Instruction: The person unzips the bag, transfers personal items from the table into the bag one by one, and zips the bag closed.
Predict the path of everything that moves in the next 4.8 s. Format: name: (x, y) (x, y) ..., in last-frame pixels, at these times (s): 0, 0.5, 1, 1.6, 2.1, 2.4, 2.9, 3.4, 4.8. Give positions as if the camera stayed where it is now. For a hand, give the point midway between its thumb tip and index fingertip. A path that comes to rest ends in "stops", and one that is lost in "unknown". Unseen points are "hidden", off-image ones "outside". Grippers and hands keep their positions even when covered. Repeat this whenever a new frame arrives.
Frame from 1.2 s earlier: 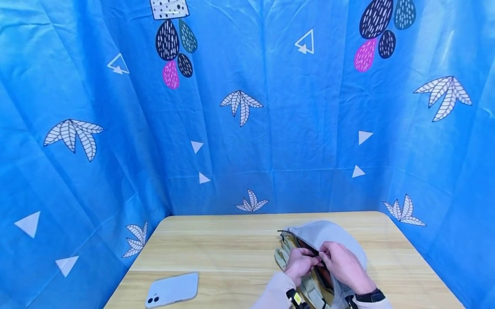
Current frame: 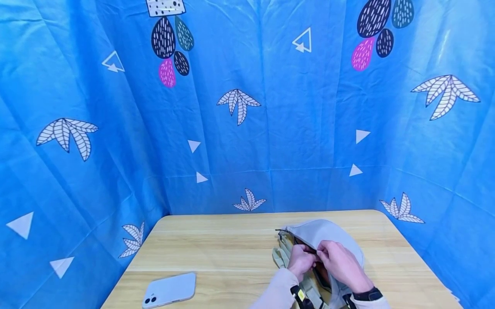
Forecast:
left hand: (316, 256) (317, 257) (315, 261) (311, 262) (290, 261) (271, 256) (228, 252) (194, 257) (164, 293)

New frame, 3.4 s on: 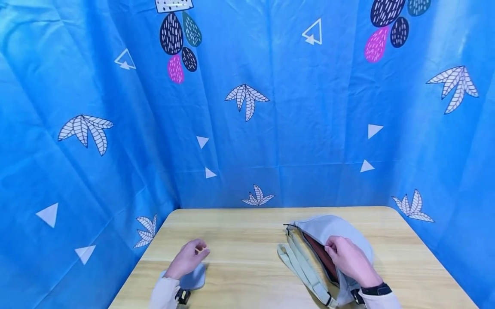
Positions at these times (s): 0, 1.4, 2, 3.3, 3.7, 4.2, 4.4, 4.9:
light blue smartphone: (192, 279) (186, 282) (190, 278) (210, 271) (207, 274) (208, 278) stops
left hand: (204, 250) (177, 283) (182, 281) (203, 275) (199, 272) (197, 274) (198, 276) (200, 271)

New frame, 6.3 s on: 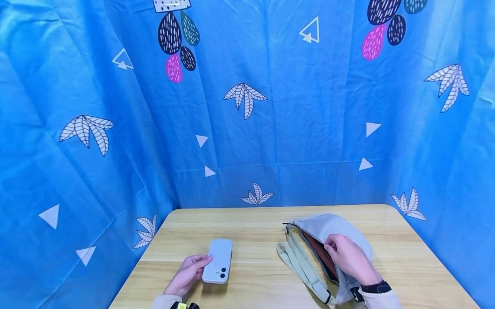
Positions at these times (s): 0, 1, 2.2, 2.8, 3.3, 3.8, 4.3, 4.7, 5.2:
light blue smartphone: (218, 261) (233, 255) (250, 253) (259, 252) (268, 252) (275, 252) (281, 250) (286, 251) (293, 251)
left hand: (209, 259) (225, 255) (241, 252) (251, 252) (260, 251) (266, 251) (271, 251) (276, 251) (282, 251)

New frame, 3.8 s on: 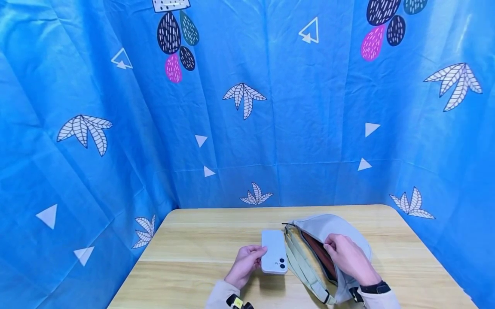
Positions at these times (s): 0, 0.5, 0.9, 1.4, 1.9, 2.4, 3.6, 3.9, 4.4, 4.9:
light blue smartphone: (274, 251) (280, 250) (285, 251) (292, 251) (296, 251) (301, 252) (310, 252) (312, 251) (315, 250) (317, 250)
left hand: (265, 251) (271, 250) (276, 251) (282, 251) (287, 250) (292, 253) (301, 252) (304, 250) (307, 249) (311, 249)

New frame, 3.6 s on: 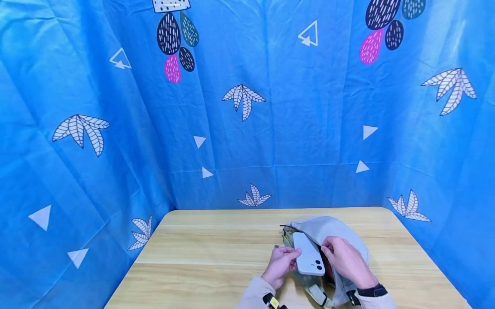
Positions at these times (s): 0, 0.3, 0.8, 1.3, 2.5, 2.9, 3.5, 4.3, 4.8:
left hand: (299, 254) (302, 252) (306, 252) (310, 252) (322, 254) (323, 254) (324, 255) (323, 258) (310, 250)

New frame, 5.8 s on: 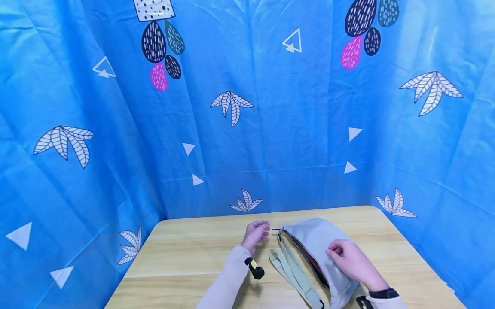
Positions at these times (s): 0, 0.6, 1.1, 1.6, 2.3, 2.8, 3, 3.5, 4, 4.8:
grey waist bag: (321, 251) (321, 251) (322, 254) (321, 252) (321, 253) (320, 253) (318, 254) (307, 253) (294, 251) (279, 249)
left hand: (266, 225) (273, 221) (279, 224) (280, 225) (284, 223) (282, 224) (277, 226) (265, 234) (251, 246) (241, 253)
right hand: (324, 255) (360, 254) (359, 268) (351, 267) (348, 266) (348, 265) (347, 263) (336, 255) (323, 248) (304, 236)

